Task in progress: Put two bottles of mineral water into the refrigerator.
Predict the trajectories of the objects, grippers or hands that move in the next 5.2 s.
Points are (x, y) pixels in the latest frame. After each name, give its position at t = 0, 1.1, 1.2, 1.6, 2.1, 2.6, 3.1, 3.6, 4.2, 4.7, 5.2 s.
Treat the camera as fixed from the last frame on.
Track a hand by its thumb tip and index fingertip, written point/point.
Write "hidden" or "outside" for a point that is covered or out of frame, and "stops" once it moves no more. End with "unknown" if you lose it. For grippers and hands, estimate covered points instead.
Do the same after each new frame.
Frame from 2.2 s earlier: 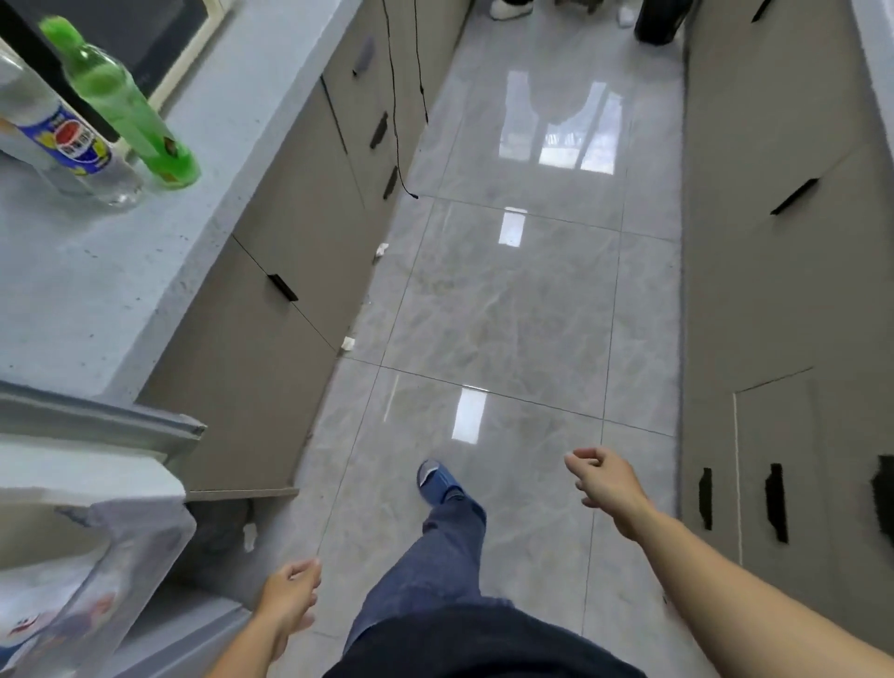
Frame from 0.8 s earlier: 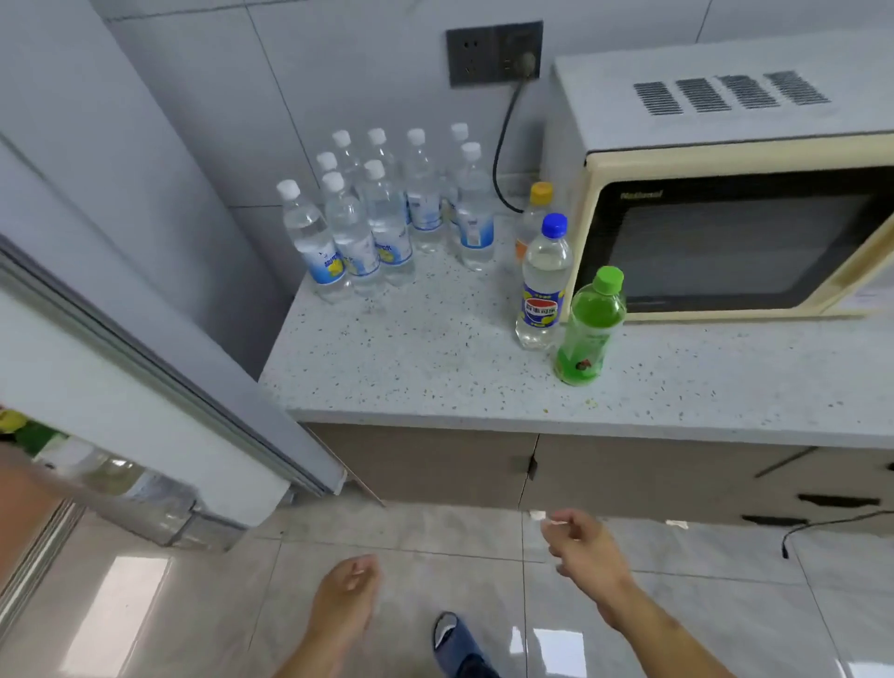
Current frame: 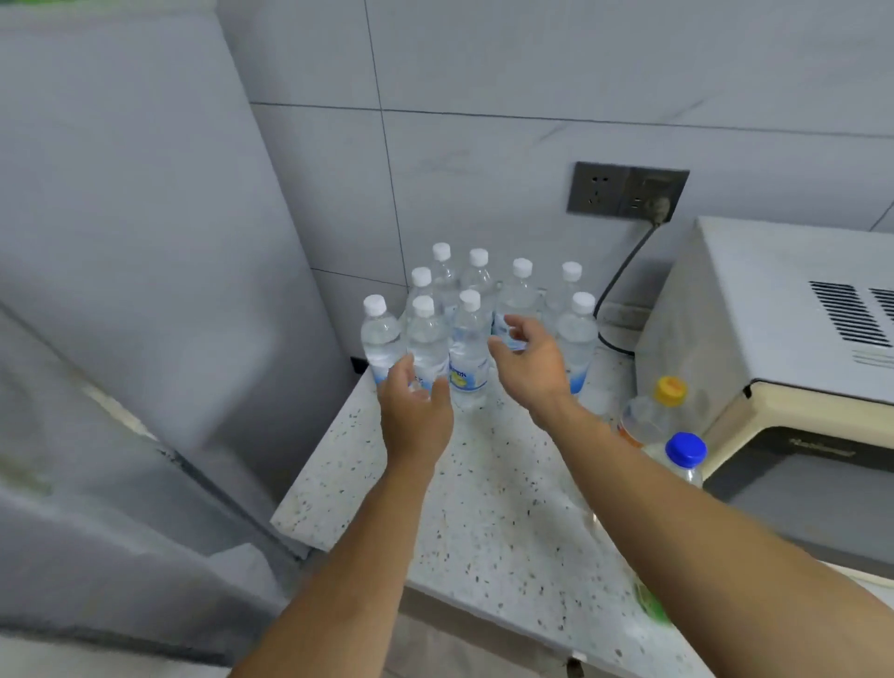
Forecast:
clear water bottle with white cap: (427, 350) (434, 444) (439, 454) (431, 451) (415, 508) outside outside outside outside outside outside
clear water bottle with white cap: (469, 352) (503, 433) (505, 441) (503, 434) (532, 505) (527, 667) outside outside outside outside outside
left hand: (440, 373)/(421, 353) (445, 405)/(435, 374) (451, 418)/(434, 385) (473, 470)/(423, 430) (440, 524)/(414, 501) outside outside outside outside outside outside
right hand: (492, 335)/(505, 316) (494, 390)/(504, 381) (496, 403)/(506, 392) (475, 446)/(513, 404) (505, 520)/(531, 490) (516, 640)/(502, 615) outside outside outside outside outside

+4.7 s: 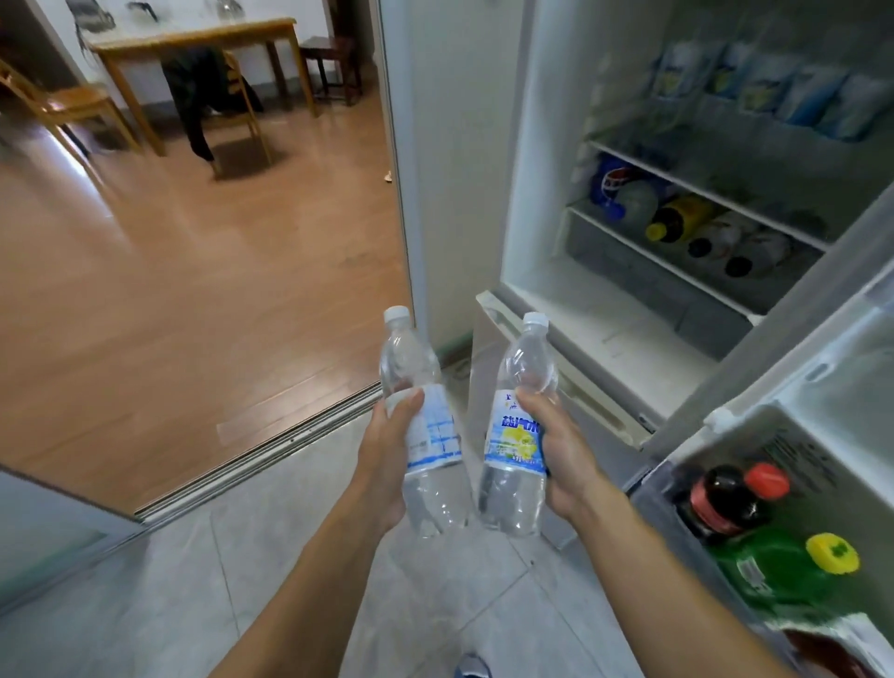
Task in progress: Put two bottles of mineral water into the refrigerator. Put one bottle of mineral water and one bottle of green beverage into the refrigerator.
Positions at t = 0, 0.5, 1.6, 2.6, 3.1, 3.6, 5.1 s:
clear water bottle with white cap: (425, 424) (451, 295) (629, 114) (687, 92) (697, 94) (693, 82) hidden
clear water bottle with white cap: (520, 426) (539, 328) (701, 144) (734, 100) (741, 107) (736, 101) hidden
left hand: (427, 398)/(427, 395) (461, 280)/(467, 289) (648, 94)/(643, 98) (682, 122)/(676, 101) (680, 122)/(676, 92) (661, 120)/(667, 103) (550, 501)/(567, 504)
right hand: (508, 398)/(509, 390) (537, 308)/(550, 312) (697, 124)/(716, 136) (690, 120)/(750, 111) (715, 130)/(778, 119) (726, 134)/(740, 127) outside

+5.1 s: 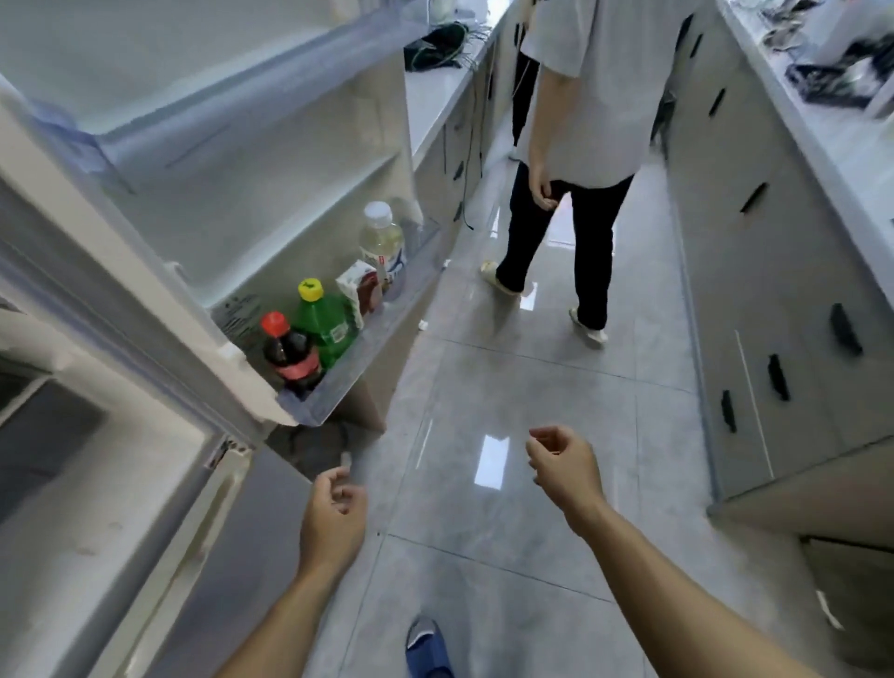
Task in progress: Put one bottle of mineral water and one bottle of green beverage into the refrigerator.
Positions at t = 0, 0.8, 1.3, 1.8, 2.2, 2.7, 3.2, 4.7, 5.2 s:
clear water bottle with white cap: hidden hidden hidden hidden (206, 190) (206, 190) (206, 190) (207, 183) (302, 178)
green beverage bottle: hidden (375, 110) (375, 110) (375, 110) (375, 110) (375, 110) (374, 110) (281, 146) (313, 146)
left hand: (355, 489)/(350, 473) (405, 498)/(397, 491) (467, 391)/(457, 388) (469, 350)/(452, 360) (461, 260)/(452, 263) (403, 170)/(392, 171) (357, 158)/(345, 158) (220, 176)/(210, 202) (308, 168)/(285, 191)
right hand: (529, 440)/(527, 434) (640, 583)/(646, 591) (658, 391)/(658, 393) (611, 286)/(613, 287) (566, 243)/(570, 242) (432, 137)/(428, 137) (372, 112)/(370, 96) (287, 151)/(272, 132) (320, 151)/(304, 131)

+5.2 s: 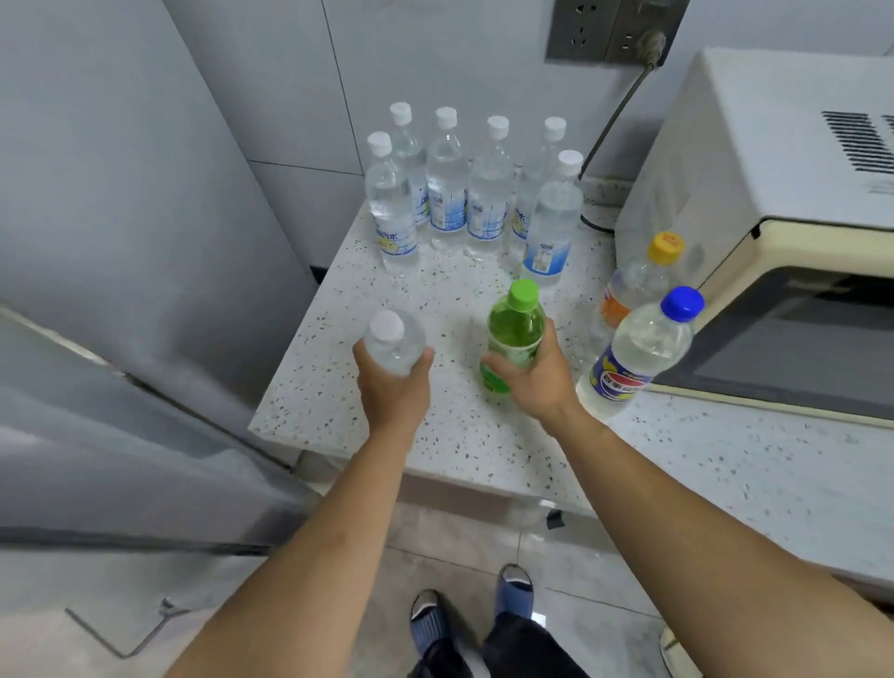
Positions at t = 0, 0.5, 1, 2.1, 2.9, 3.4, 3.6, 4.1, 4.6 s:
clear water bottle with white cap: (394, 347) (403, 427) outside outside outside outside outside outside outside
green beverage bottle: (513, 337) (527, 395) (442, 575) outside outside outside outside outside outside
left hand: (429, 348)/(369, 332) (438, 437)/(399, 413) outside/(317, 671) outside outside outside outside outside outside
right hand: (482, 353)/(518, 315) (497, 418)/(533, 367) (419, 606)/(438, 547) outside outside outside outside outside outside

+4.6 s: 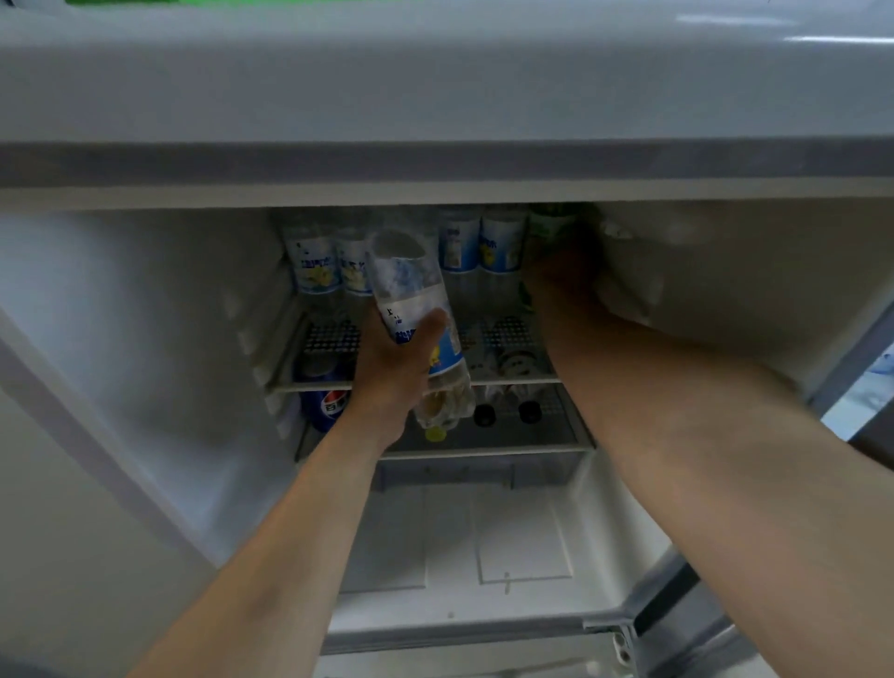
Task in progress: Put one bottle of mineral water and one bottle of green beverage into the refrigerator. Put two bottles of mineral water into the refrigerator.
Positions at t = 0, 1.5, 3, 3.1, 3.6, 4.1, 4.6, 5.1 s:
clear water bottle with white cap: (419, 322) (464, 270) hidden hidden hidden hidden hidden hidden
green beverage bottle: (550, 240) (545, 265) hidden hidden hidden hidden hidden hidden
left hand: (438, 312)/(415, 291) (378, 311)/(386, 298) outside outside outside outside outside outside
right hand: (532, 235)/(564, 228) (446, 299)/(480, 272) unknown

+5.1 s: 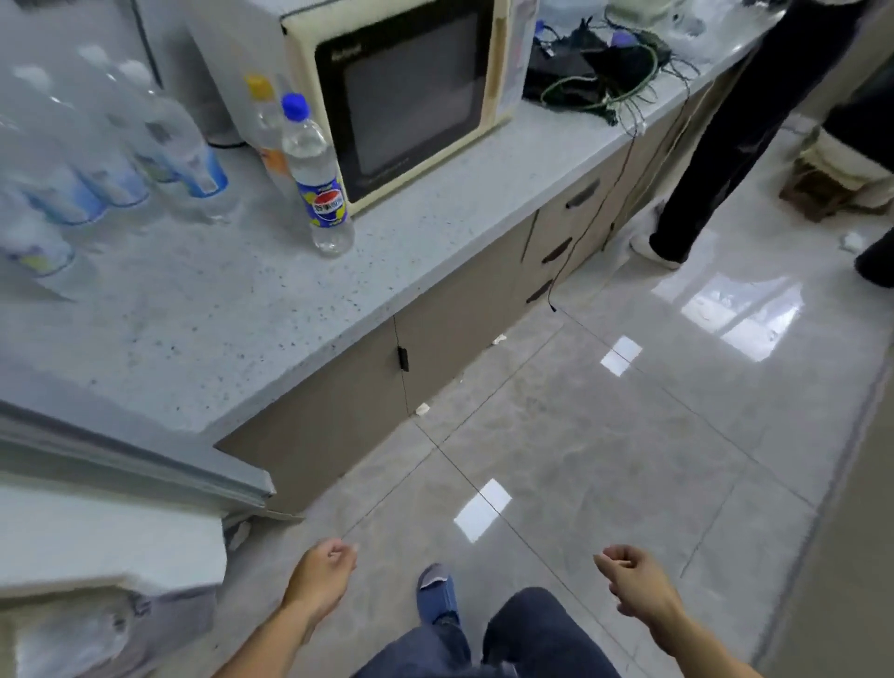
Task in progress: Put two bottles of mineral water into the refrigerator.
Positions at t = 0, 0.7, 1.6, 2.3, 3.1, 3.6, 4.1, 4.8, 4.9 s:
clear water bottle with white cap: (31, 245) (31, 245) (31, 245) (48, 271) (320, 369) (403, 596) outside hidden hidden
clear water bottle with white cap: (182, 147) (182, 147) (179, 135) (173, 164) (319, 262) (374, 464) outside outside outside
left hand: (350, 548)/(354, 561) (317, 366)/(322, 374) (67, 225)/(20, 294) (83, 235)/(32, 282) (295, 338)/(305, 354) (380, 597)/(371, 597) outside unknown
right hand: (599, 563)/(603, 571) (409, 303)/(407, 299) (148, 163)/(198, 118) (162, 190)/(175, 157) (296, 221)/(281, 273) (374, 475)/(339, 498) outside outside outside

